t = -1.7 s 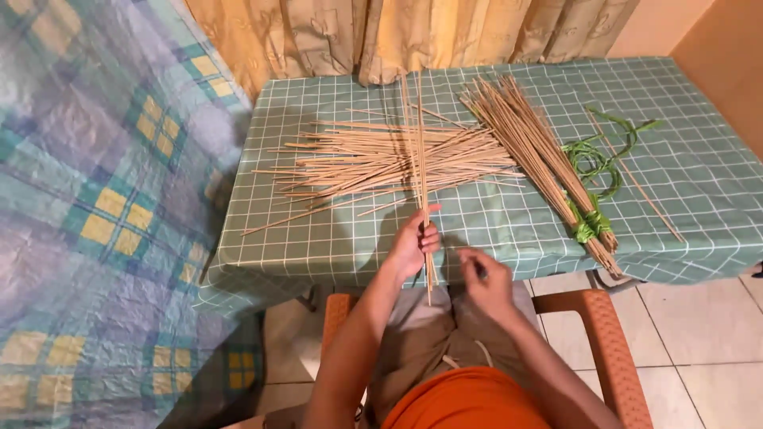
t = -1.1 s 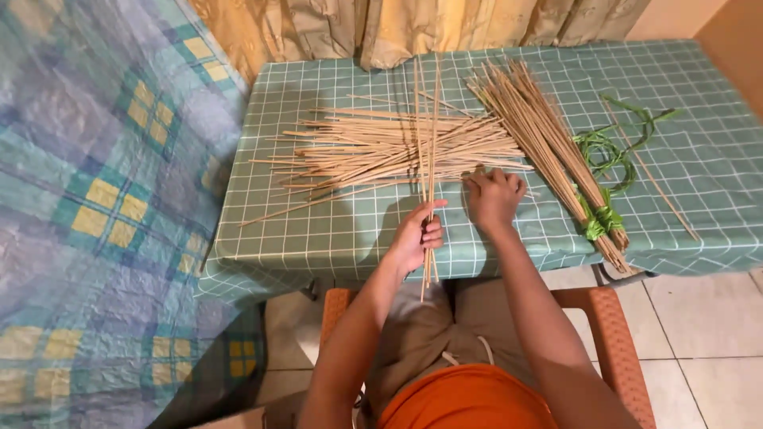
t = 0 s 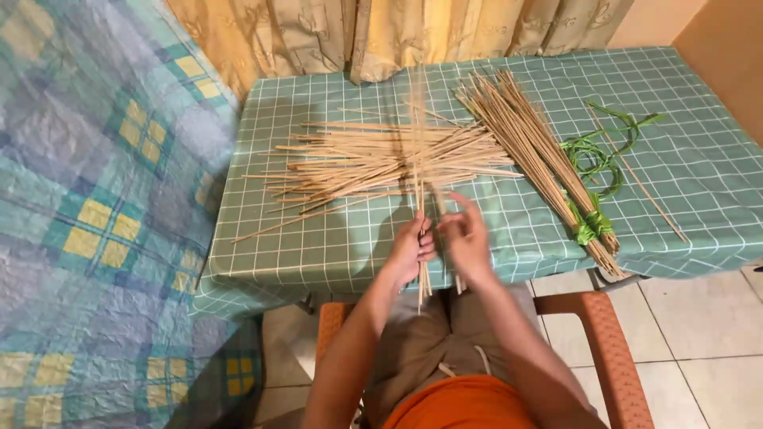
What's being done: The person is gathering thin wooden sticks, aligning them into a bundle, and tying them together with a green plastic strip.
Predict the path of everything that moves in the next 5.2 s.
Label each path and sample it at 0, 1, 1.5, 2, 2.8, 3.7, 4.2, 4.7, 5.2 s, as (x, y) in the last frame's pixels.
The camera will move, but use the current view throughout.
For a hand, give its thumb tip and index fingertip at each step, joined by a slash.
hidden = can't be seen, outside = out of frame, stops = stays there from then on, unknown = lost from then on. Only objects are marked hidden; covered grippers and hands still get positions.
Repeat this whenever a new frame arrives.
thin wooden stick: (444, 220) (435, 191) hidden hidden hidden hidden hidden hidden hidden
thin wooden stick: hidden hidden (382, 193) (395, 193) (584, 195) (423, 198) hidden hidden hidden
left hand: (423, 212)/(430, 227) (426, 210)/(440, 217) (414, 204)/(435, 208) (419, 207)/(438, 213) (427, 211)/(437, 217) (419, 211)/(441, 218) (426, 215)/(428, 233) (400, 204)/(426, 224) (406, 206)/(426, 230)
right hand: (450, 221)/(452, 191) (433, 230)/(435, 226) (441, 220)/(432, 211) (449, 206)/(451, 204) (676, 197)/(666, 198) (409, 297)/(396, 287) (448, 241)/(447, 230) (452, 172)/(444, 160) (464, 168)/(461, 162)

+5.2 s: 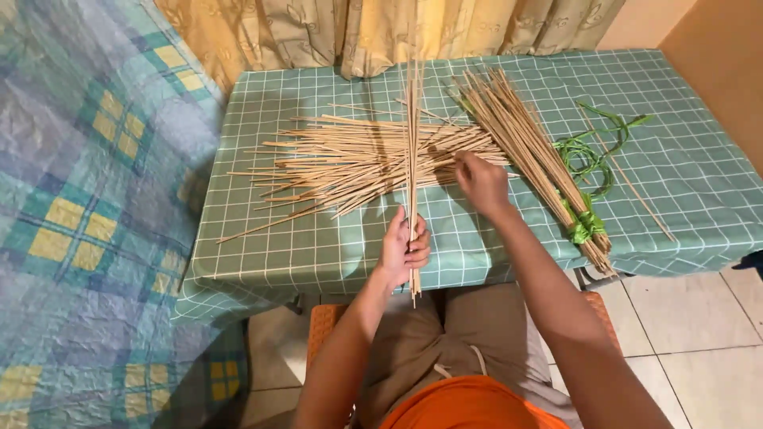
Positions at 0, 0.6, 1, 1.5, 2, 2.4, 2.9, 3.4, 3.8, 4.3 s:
small bunch of thin wooden sticks: (412, 182) (412, 163) (411, 162) (407, 184) (407, 190) (420, 177) (428, 173) (419, 162) (429, 160) (474, 163)
pale wooden stick: (447, 161) (439, 149) (453, 149) (432, 203) (426, 204) hidden hidden hidden hidden hidden
left hand: (400, 205)/(420, 230) (409, 226)/(412, 245) (409, 225)/(411, 244) (413, 214)/(418, 235) (417, 209)/(430, 207) (415, 208)/(428, 231) (424, 214)/(436, 221) (412, 217)/(436, 218) (418, 220)/(441, 226) (435, 234)/(450, 258)
right hand: (459, 167)/(455, 160) (427, 146)/(434, 143) (454, 126)/(461, 121) (436, 199)/(443, 188) (425, 210)/(431, 201) (439, 198)/(432, 194) (421, 191)/(417, 209) (436, 179)/(430, 165) (435, 186)/(435, 180) (439, 179)/(437, 178)

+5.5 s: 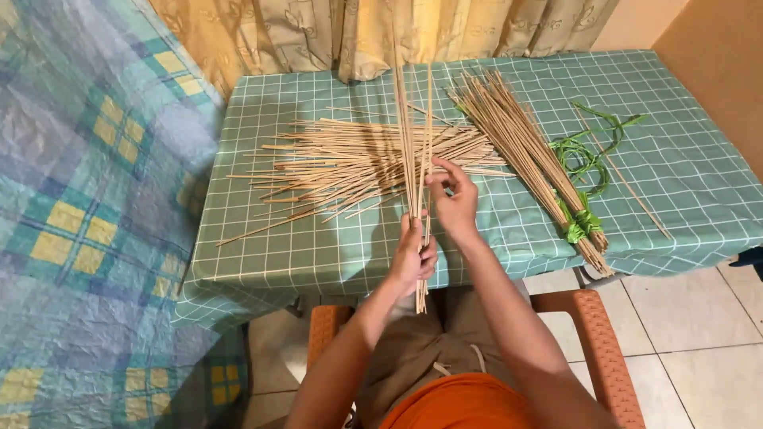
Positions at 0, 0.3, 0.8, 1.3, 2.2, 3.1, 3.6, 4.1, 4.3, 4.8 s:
small bunch of thin wooden sticks: (412, 185) (442, 188) (419, 173) (416, 169) (376, 156) (363, 159) (416, 185) (388, 187) (389, 179) (379, 174)
thin wooden stick: hidden hidden hidden (407, 189) (489, 150) (541, 142) (448, 177) hidden hidden hidden
long thin wooden stick: hidden hidden hidden hidden hidden (388, 223) (388, 223) (388, 223) (388, 223) (416, 205)
left hand: (414, 217)/(428, 215) (428, 220)/(440, 215) (409, 213)/(415, 202) (407, 210)/(415, 199) (378, 201)/(392, 194) (370, 194)/(387, 215) (415, 216)/(428, 220) (403, 207)/(412, 224) (384, 200)/(407, 217) (378, 199)/(401, 213)
right hand: (429, 177)/(435, 158) (429, 190)/(429, 179) (453, 185)/(449, 171) (440, 190)/(432, 189) (518, 132)/(529, 125) (523, 154)/(535, 145) (445, 187)/(460, 176) (450, 197)/(449, 191) (452, 214)/(437, 186) (470, 196)/(469, 192)

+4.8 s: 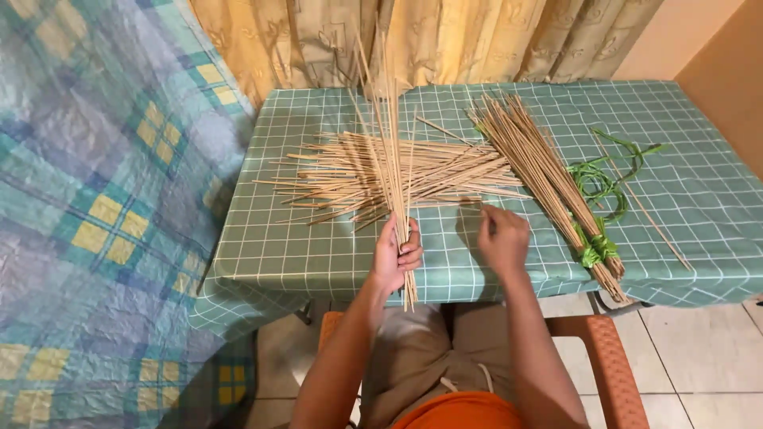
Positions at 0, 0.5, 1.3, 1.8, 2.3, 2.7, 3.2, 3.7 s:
small bunch of thin wooden sticks: (396, 188) (405, 195) (424, 206) (406, 190) (396, 190) stops
long thin wooden stick: (429, 219) (506, 215) (456, 228) (414, 225) (403, 222) (403, 221) (402, 222) (406, 214)
thin wooden stick: hidden hidden hidden hidden (440, 209) (465, 223) stops
left hand: (393, 212)/(415, 227) (415, 223)/(416, 243) (437, 236)/(445, 252) (405, 220)/(426, 227) (397, 218)/(416, 224) (394, 219)/(414, 226) (393, 219)/(411, 228) (404, 223)/(422, 225)
right hand: (483, 214)/(482, 211) (508, 218)/(536, 194) (455, 219)/(474, 192) (462, 213)/(455, 191) (482, 217)/(480, 214) (533, 224)/(526, 217) (591, 211)/(592, 207) (490, 233)/(480, 247)

